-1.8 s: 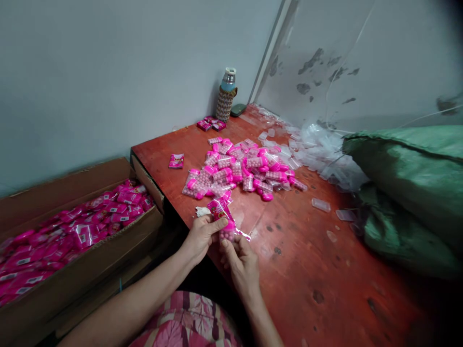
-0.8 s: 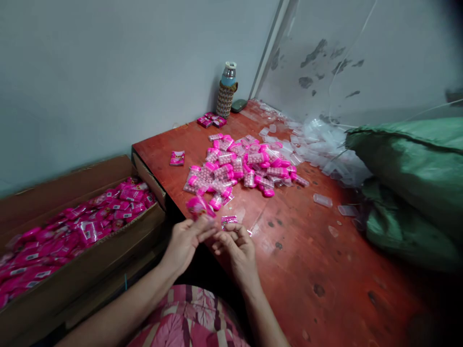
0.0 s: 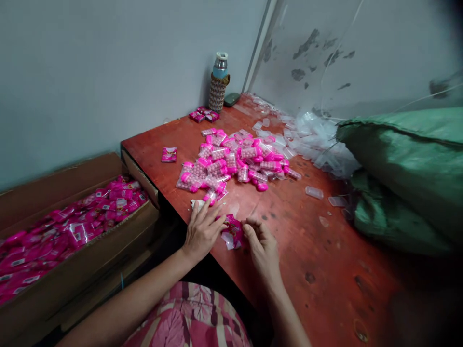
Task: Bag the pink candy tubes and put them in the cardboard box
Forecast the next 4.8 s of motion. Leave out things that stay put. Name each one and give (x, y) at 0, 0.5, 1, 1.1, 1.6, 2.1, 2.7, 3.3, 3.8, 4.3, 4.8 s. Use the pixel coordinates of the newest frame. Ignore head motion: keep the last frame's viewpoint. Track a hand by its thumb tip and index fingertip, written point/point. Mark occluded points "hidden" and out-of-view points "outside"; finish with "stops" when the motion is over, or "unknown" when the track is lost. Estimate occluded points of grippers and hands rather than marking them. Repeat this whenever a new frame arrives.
pink printed wrapper sleeve: (233, 227) (228, 215) (225, 203) (224, 201) (193, 203) (185, 204) (194, 205) (205, 198) (205, 198) (213, 205) (199, 209)
clear candy tube with pink cap: hidden hidden hidden hidden hidden (210, 195) (261, 210) (213, 221) (213, 220) (214, 212) (201, 215)
left hand: (225, 226)/(231, 218) (218, 211)/(223, 201) (219, 212)/(215, 190) (216, 209)/(220, 203) (193, 204)/(194, 208) (181, 203)/(185, 204) (190, 201)/(190, 201) (197, 201)/(197, 201) (207, 206)/(207, 210) (216, 216)/(214, 230) (205, 221)/(207, 228)
right hand: (246, 226)/(245, 222) (239, 217)/(240, 209) (236, 202)/(241, 196) (234, 203)/(239, 195) (225, 210)/(223, 208) (216, 186)/(209, 179) (263, 216)/(265, 204) (210, 226)/(210, 230) (210, 224)/(210, 227) (214, 224)/(211, 229) (210, 226)/(217, 223)

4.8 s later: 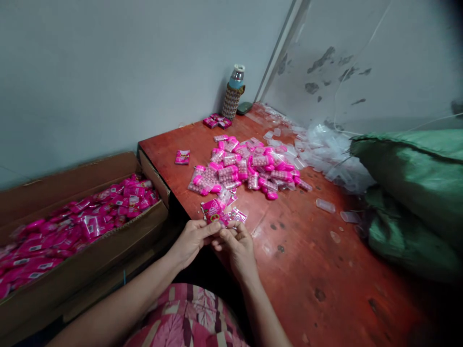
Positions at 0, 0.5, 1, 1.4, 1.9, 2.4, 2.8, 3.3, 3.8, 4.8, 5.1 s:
pink printed wrapper sleeve: (237, 217) (237, 217) (252, 217) (244, 227) (236, 221) (228, 214) (226, 216) (229, 214) (239, 218) (240, 217) (238, 220)
clear candy tube with pink cap: (269, 190) (269, 190) (269, 190) (269, 190) (273, 190) (266, 229) (259, 232) (236, 232) stops
left hand: (219, 224)/(220, 231) (235, 226)/(238, 212) (239, 227)/(245, 216) (239, 224)/(238, 232) (230, 219)/(227, 225) (222, 213)/(223, 212) (222, 211)/(220, 211) (230, 214)/(228, 218) (240, 225)/(238, 231) (240, 226)/(238, 235) (238, 229)/(237, 240)
right hand: (223, 230)/(228, 227) (254, 230)/(251, 235) (254, 221)/(258, 213) (257, 213)/(255, 211) (270, 191)/(269, 186) (271, 227)/(268, 227) (264, 237)/(260, 241) (239, 237)/(236, 240) (241, 237)/(238, 242) (241, 240)/(238, 244) (240, 241)/(237, 246)

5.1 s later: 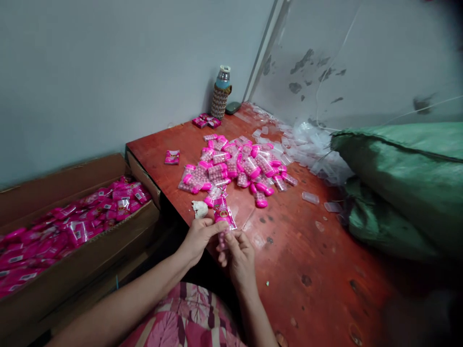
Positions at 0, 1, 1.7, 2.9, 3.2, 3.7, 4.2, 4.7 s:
pink printed wrapper sleeve: (223, 213) (172, 198) hidden hidden hidden hidden hidden hidden
clear candy tube with pink cap: (224, 230) (175, 203) hidden hidden hidden hidden hidden hidden
pink printed wrapper sleeve: (227, 219) (227, 219) (230, 220) (218, 211) (224, 209) (226, 208) stops
clear candy tube with pink cap: (260, 199) (260, 199) (260, 199) (256, 210) (235, 230) (233, 228) stops
left hand: (226, 223)/(225, 234) (167, 205)/(183, 207) (227, 225)/(234, 219) (217, 209)/(218, 209) (222, 207)/(222, 208) (226, 210)/(227, 213) (234, 217)/(230, 224) (236, 221)/(234, 223)
right hand: (229, 235)/(226, 240) (230, 231)/(231, 229) (245, 225)/(246, 220) (258, 215)/(253, 213) (239, 234)/(233, 233) (238, 232)/(232, 232) (235, 233)/(231, 230) (233, 233)/(231, 230)

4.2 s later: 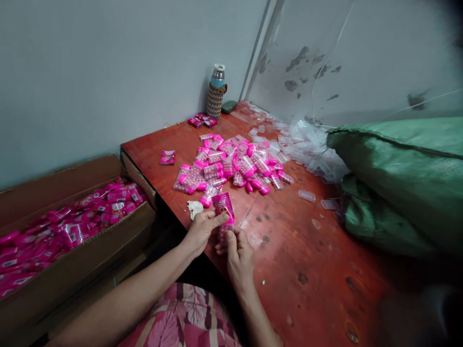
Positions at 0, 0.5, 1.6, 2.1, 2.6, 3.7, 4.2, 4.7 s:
pink printed wrapper sleeve: (168, 157) (168, 157) (168, 157) (169, 156) (175, 156) (201, 198) (192, 206) (194, 200)
left hand: (228, 216)/(225, 223) (230, 220)/(228, 223) (132, 192)/(145, 192) (170, 156)/(165, 154) (170, 159)/(168, 154) (190, 205)/(189, 198) (181, 195)/(194, 200) (179, 186)/(179, 199)
right hand: (229, 233)/(226, 230) (227, 232)/(226, 230) (221, 222)/(221, 228) unknown

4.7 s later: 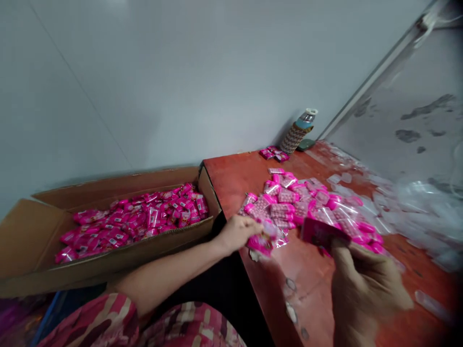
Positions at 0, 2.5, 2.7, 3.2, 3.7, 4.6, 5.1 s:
pink printed wrapper sleeve: (263, 237) (249, 177) stops
pink printed wrapper sleeve: hidden hidden (253, 278) (247, 263) (269, 270) (307, 282) (295, 280)

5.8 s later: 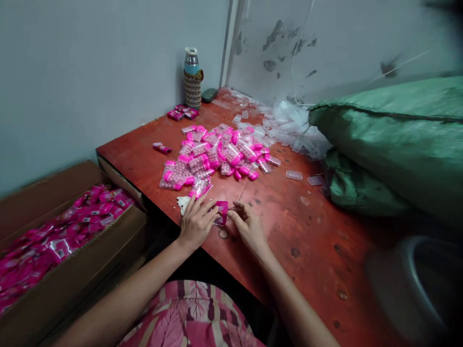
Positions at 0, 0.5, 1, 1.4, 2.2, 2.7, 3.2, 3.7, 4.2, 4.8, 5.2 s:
pink printed wrapper sleeve: (221, 212) (218, 208) (210, 208) (208, 205) (202, 200) (204, 206) (206, 206) (211, 204) (215, 204) (218, 208) (215, 212)
clear candy tube with pink cap: hidden hidden (252, 174) (246, 198) (224, 220) (248, 209) (229, 226) (220, 226) (220, 225) (220, 219) (217, 218)
left hand: (217, 216)/(222, 208) (219, 210)/(222, 214) (212, 209)/(212, 214) (209, 204)/(210, 207) (203, 199)/(202, 201) (206, 201)/(206, 208) (205, 203)/(206, 206) (212, 206)/(213, 215) (219, 212)/(219, 220) (223, 218)/(224, 227) (221, 221)/(223, 227)
right hand: (230, 212)/(231, 205) (223, 208)/(224, 201) (250, 178)/(255, 176) (257, 195)/(249, 190) (223, 226)/(223, 225) (235, 216)/(234, 216) (223, 234)/(220, 235) (217, 235)/(213, 238) (215, 233)/(214, 236) (220, 229)/(217, 235) (225, 229)/(227, 225)

